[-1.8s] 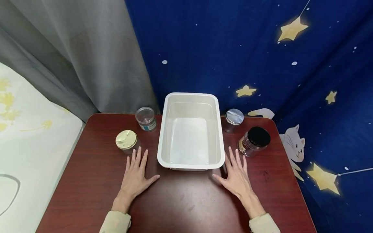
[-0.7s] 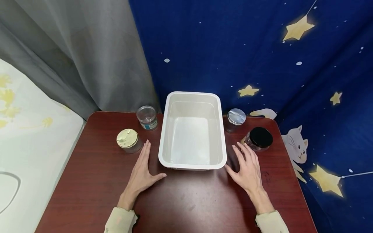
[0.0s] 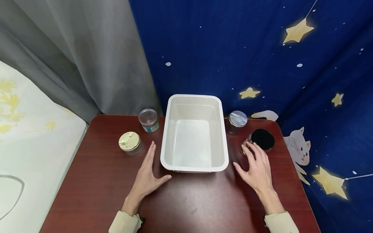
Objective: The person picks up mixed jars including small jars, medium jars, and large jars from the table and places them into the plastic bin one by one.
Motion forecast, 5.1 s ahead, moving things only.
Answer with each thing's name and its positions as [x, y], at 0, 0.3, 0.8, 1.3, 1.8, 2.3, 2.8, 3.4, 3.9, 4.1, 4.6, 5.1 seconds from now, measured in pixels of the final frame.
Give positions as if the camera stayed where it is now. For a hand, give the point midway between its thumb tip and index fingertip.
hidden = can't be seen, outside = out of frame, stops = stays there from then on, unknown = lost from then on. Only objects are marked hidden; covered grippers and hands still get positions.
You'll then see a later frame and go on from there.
left hand: [159, 162] [163, 161] [164, 159] [165, 153] [168, 149] [168, 147] stops
right hand: [236, 155] [244, 152] [249, 148] [256, 144] [260, 139] [258, 140] [261, 140] [260, 141] [259, 139] [258, 138] [256, 134] [253, 129]

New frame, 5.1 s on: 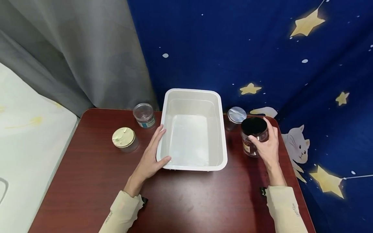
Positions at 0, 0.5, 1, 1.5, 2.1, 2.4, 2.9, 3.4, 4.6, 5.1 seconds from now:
clear jar with black lid: [254, 136] [250, 128] [246, 121] [242, 113] [236, 107] [227, 104] [221, 103] [206, 100] [191, 109] [189, 110]
right hand: [253, 127] [249, 119] [244, 113] [237, 105] [228, 100] [216, 97] [207, 95] [189, 95] [172, 106] [172, 107]

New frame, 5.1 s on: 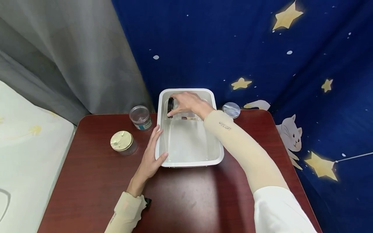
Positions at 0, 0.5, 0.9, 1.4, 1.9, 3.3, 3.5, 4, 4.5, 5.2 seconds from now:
clear jar with black lid: [183, 108] [182, 110] [180, 110] [181, 112] [183, 117] [185, 123] [186, 120] stops
right hand: [166, 106] [165, 108] [164, 107] [166, 107] [167, 112] [168, 114] [167, 112] [167, 106] [166, 101] [169, 99]

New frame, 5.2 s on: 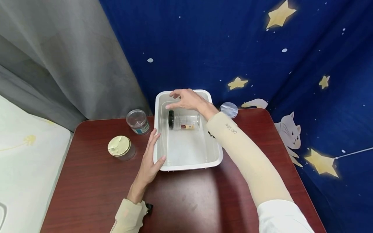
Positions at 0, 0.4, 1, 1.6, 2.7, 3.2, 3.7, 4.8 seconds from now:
right hand: [165, 101] [174, 100] [181, 98] [187, 95] [201, 94] [209, 98] [218, 99] [224, 106]

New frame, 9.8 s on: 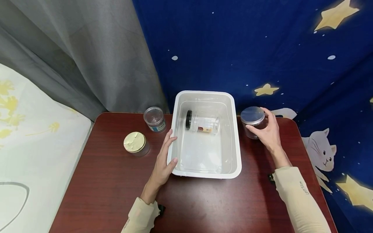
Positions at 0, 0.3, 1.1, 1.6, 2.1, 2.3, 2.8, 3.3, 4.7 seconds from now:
clear jar with silver lid: [253, 122] [253, 122] [255, 121] [255, 120] [254, 120] [253, 118] [249, 116] [236, 116] [213, 126]
right hand: [251, 117] [251, 117] [251, 116] [251, 114] [249, 114] [248, 112] [243, 110] [228, 113] [198, 125]

